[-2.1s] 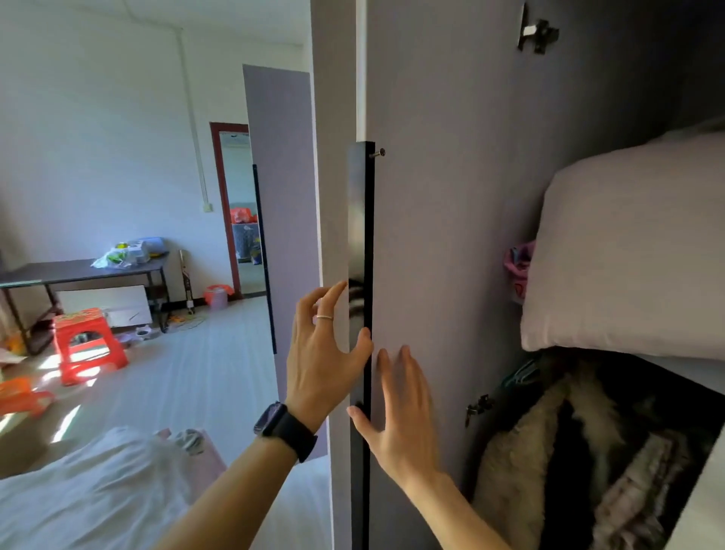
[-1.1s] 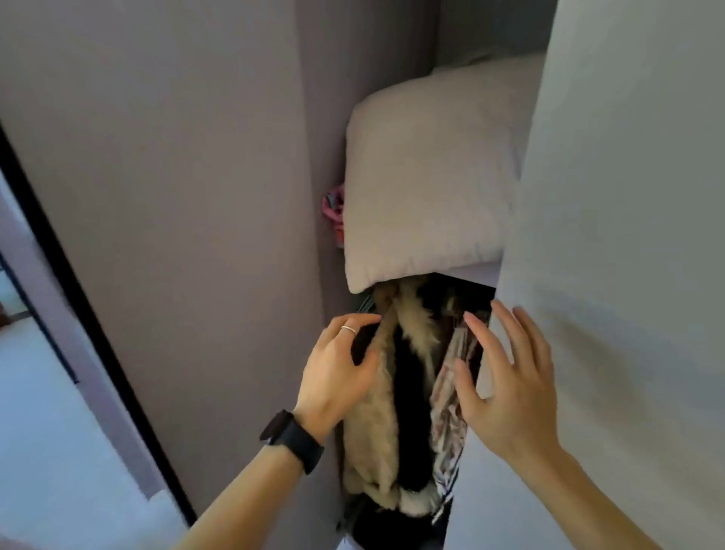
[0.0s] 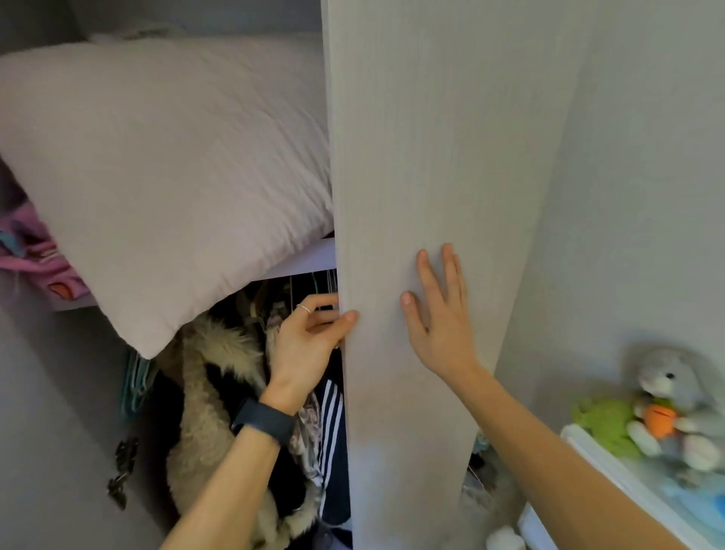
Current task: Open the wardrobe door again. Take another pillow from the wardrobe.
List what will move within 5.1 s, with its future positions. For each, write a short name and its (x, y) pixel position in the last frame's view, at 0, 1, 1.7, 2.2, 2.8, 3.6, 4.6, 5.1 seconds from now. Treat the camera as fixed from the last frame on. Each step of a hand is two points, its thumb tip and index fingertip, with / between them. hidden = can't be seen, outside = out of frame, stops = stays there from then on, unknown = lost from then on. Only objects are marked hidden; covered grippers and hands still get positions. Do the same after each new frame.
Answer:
wardrobe door with white front and lavender back: (436, 249) (597, 350) (635, 321) (570, 138) stops
pink pillow with bow patch: (193, 170) (193, 170) (193, 170) (193, 170) (255, 176) (240, 185) (283, 222) (293, 243)
left hand: (355, 315)/(347, 301) (610, 476)/(696, 423) (658, 459)/outside (422, 350)/(434, 326) (292, 88)/(288, 62) (295, 75)/(270, 60) (255, 112)/(190, 101) (263, 110)/(188, 88)
right hand: (409, 295)/(425, 254) (655, 526)/(706, 495) outside (469, 368)/(467, 347) (380, 147)/(404, 175) (348, 144)/(412, 161) (347, 126)/(396, 117) (350, 143)/(395, 113)

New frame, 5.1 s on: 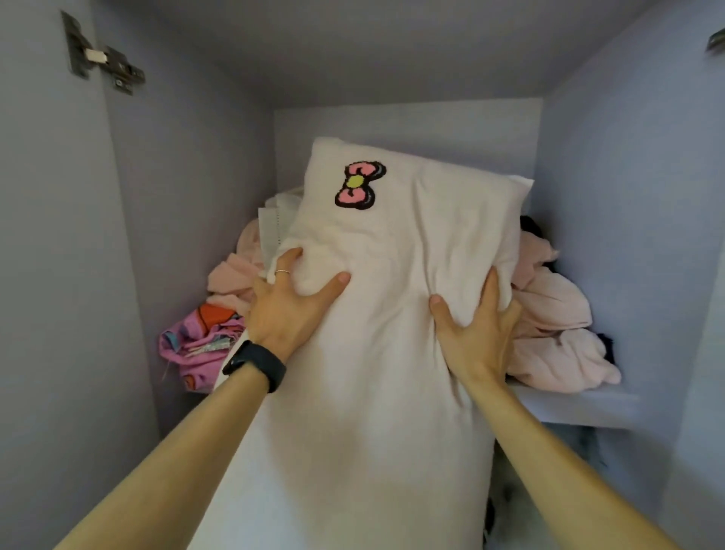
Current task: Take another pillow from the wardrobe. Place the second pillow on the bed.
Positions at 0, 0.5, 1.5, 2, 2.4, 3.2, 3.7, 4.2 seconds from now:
pink pillow with bow patch: (374, 374) (339, 541) hidden hidden hidden hidden hidden hidden
left hand: (348, 273)/(304, 250) (269, 475)/(189, 431) unknown
right hand: (434, 297)/(489, 268) (381, 463)/(447, 395) outside unknown

